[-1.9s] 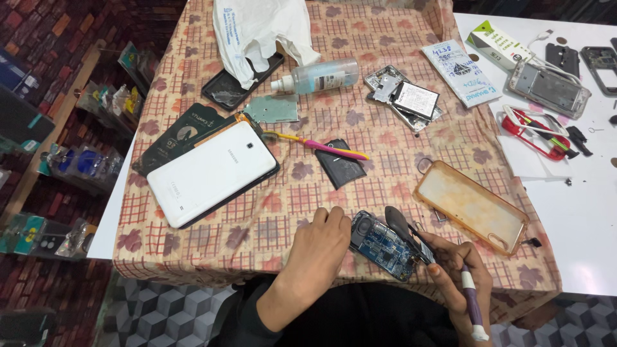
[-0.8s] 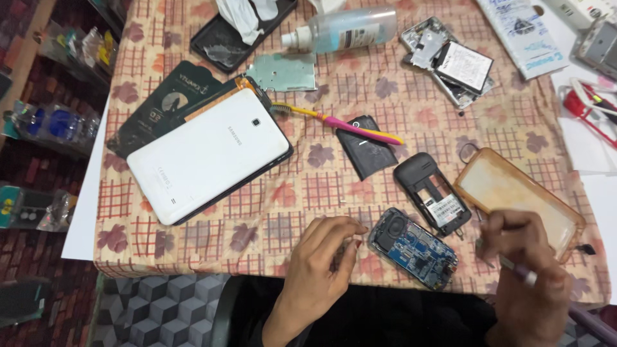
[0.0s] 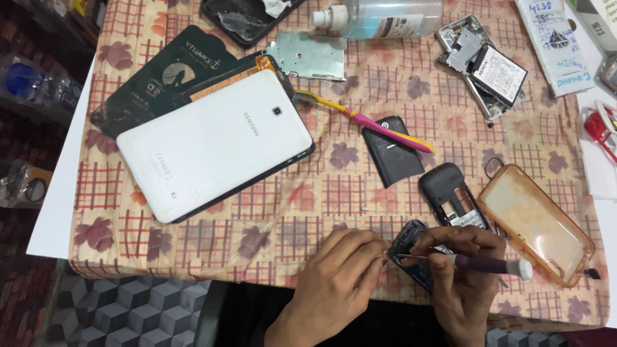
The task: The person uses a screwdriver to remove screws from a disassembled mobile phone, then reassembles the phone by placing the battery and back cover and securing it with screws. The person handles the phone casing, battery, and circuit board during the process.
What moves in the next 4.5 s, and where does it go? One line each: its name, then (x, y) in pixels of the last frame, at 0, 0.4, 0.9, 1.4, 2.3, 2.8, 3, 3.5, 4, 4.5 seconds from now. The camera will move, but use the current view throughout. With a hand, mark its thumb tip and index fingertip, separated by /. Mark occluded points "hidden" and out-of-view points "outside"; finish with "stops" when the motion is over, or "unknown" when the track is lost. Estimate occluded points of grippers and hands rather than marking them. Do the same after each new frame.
purple screwdriver with white cap: (472, 263) (466, 263) (514, 277) (549, 305) (547, 302) (548, 304) (553, 310) (554, 345) (573, 326) (479, 306)
phone body with blue circuit board: (413, 254) (414, 253) (430, 262) (439, 266) (437, 267) (440, 267) (445, 270) (465, 281) (465, 281) (438, 268)
left hand: (379, 265)/(382, 247) (379, 263)/(382, 247) (391, 264)/(392, 249) (381, 265)/(383, 259) (381, 261)/(386, 246) (383, 259)/(394, 247) (400, 256)/(398, 257) (531, 232)/(544, 230) (459, 231)/(466, 205) (383, 250)/(407, 216)
right hand: (434, 252)/(456, 236) (420, 256)/(451, 229) (470, 257)/(515, 243) (521, 284)/(557, 276) (519, 289)/(541, 272) (519, 292)/(547, 273) (531, 301)/(551, 282) (532, 333)/(556, 321) (542, 310)/(547, 296) (448, 302)/(470, 262)

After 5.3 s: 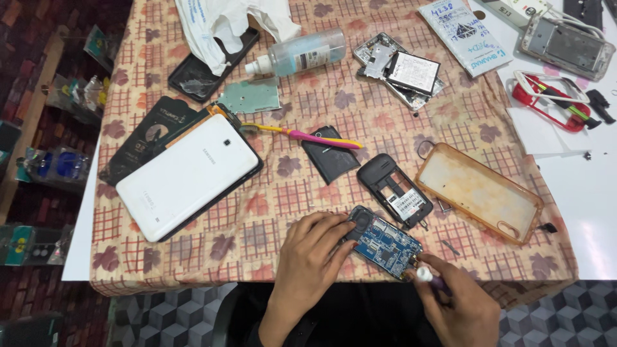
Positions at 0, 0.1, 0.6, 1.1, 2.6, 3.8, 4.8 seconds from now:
purple screwdriver with white cap: (436, 282) (434, 286) (433, 285) (433, 278) (456, 296) (436, 281) (408, 206)
left hand: (354, 244)/(351, 222) (354, 244)/(352, 224) (352, 244)/(357, 224) (353, 243)/(355, 223) (362, 251)/(349, 214) (359, 247)/(341, 213) (343, 239)/(340, 210)
right hand: (412, 274)/(426, 250) (414, 274)/(427, 255) (413, 278)/(425, 256) (414, 270)/(425, 251) (419, 291)/(430, 260) (415, 280)/(423, 261) (382, 215)/(397, 175)

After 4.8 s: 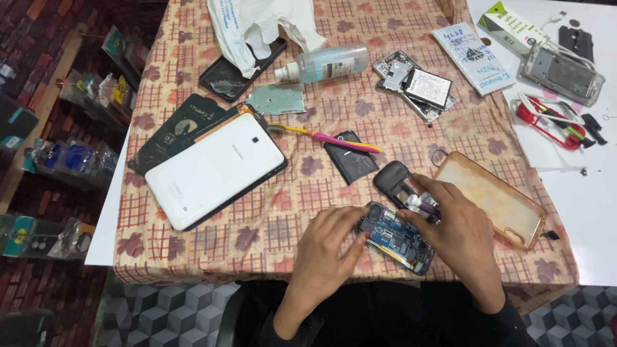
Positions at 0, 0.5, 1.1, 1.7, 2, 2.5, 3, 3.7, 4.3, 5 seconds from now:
purple screwdriver with white cap: (426, 207) (433, 203) (432, 197) (445, 262) (428, 258) (420, 250) (409, 254) (437, 275) (430, 282) (424, 296)
black phone rear housing with white label: (403, 190) (401, 194) (406, 190) (411, 246) (400, 240) (396, 237) (392, 236) (398, 238) stops
left hand: (366, 235)/(363, 207) (373, 246)/(371, 213) (380, 236)/(374, 203) (376, 245)/(372, 199) (372, 255)/(369, 199) (372, 245)/(377, 205) (375, 242)/(370, 201) (381, 251)/(381, 213) (381, 253)/(379, 225) (386, 262)/(378, 213)
right hand: (401, 214)/(416, 178) (412, 213)/(417, 181) (413, 199)/(421, 177) (423, 260)/(429, 227) (411, 258)/(417, 225) (409, 255)/(408, 220) (406, 259)/(406, 223) (408, 279)/(422, 227) (422, 287)/(414, 237) (413, 285)/(411, 245)

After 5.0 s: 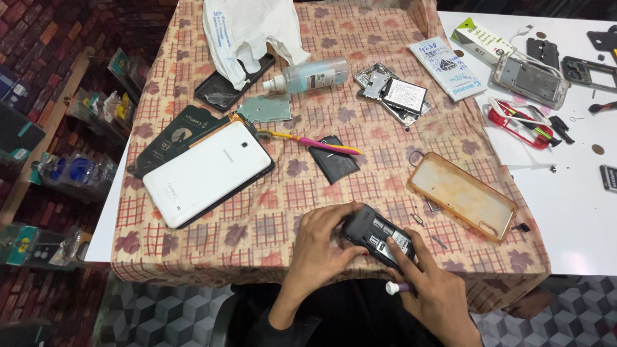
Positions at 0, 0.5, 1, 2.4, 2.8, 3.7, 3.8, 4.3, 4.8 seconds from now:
purple screwdriver with white cap: (403, 287) (398, 291) (420, 293) (441, 215) (435, 194) (423, 193) (423, 196) (424, 199) (422, 206)
black phone rear housing with white label: (379, 236) (383, 236) (382, 245) (384, 218) (383, 202) stops
phone body with blue circuit board: (376, 243) (381, 240) (382, 247) (384, 219) (383, 204) stops
left hand: (365, 254)/(356, 209) (370, 233)/(370, 206) (372, 254)/(372, 221) (383, 210)/(382, 193) (390, 194)/(377, 170) (379, 196)/(376, 171) (380, 195)/(376, 172) (375, 194)/(373, 175) (374, 195)/(373, 176)
right hand: (393, 278)/(389, 238) (379, 273)/(392, 243) (397, 270)/(416, 236) (416, 197)/(403, 197) (411, 180)/(403, 181) (393, 184)/(395, 164) (394, 185)/(397, 165) (391, 191)/(395, 170) (390, 196)/(396, 171)

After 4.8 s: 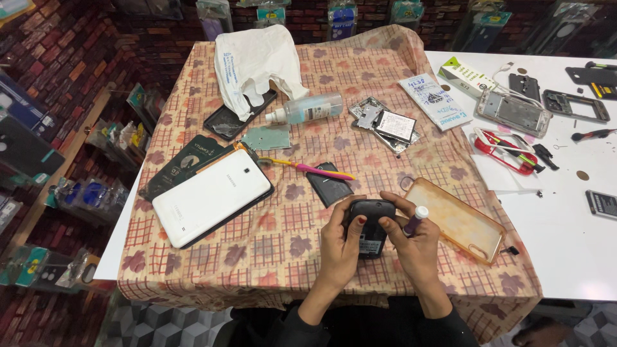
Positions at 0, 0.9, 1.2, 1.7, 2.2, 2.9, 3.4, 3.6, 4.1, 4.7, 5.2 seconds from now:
purple screwdriver with white cap: (411, 227) (410, 231) (410, 234) (413, 252) (416, 236) (414, 229) (415, 233) (418, 232) (412, 238) (404, 240) (379, 255)
black phone rear housing with white label: (370, 226) (369, 227) (370, 228) (373, 239) (372, 226) (369, 223) (369, 228) (372, 229) (369, 230) stops
left hand: (364, 217)/(364, 200) (361, 219)/(361, 209) (362, 224)/(361, 210) (367, 236)/(362, 228) (368, 222)/(366, 212) (358, 219)/(366, 205) (359, 223)/(366, 211) (360, 225)/(371, 213) (359, 225)/(365, 216) (357, 219)/(357, 208) (358, 226)/(355, 212)
right hand: (380, 218)/(386, 194) (380, 222)/(385, 205) (380, 225)/(387, 208) (382, 239)/(391, 226) (383, 225)/(389, 207) (378, 221)/(383, 194) (380, 228)/(379, 207) (383, 227)/(381, 208) (380, 226)/(381, 210) (370, 225)/(377, 205) (367, 232)/(381, 219)

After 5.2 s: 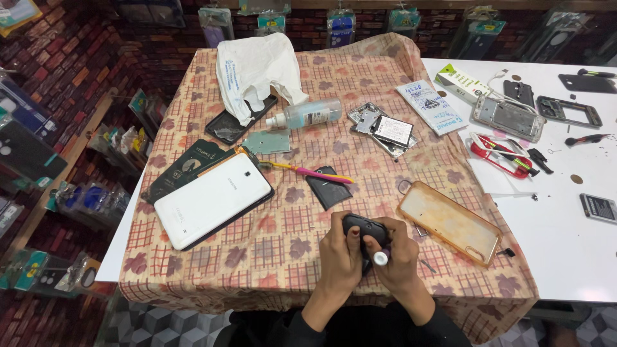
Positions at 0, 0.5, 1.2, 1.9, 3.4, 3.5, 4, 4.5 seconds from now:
purple screwdriver with white cap: (378, 256) (387, 254) (395, 255) (400, 252) (396, 261) (396, 262) (403, 262) (401, 266)
left hand: (356, 228)/(354, 214) (359, 227)/(352, 211) (363, 231)/(357, 220) (368, 234)/(352, 224) (365, 232)/(360, 221) (368, 229)/(363, 218) stops
right hand: (365, 234)/(379, 221) (371, 229)/(381, 215) (375, 234)/(384, 221) stops

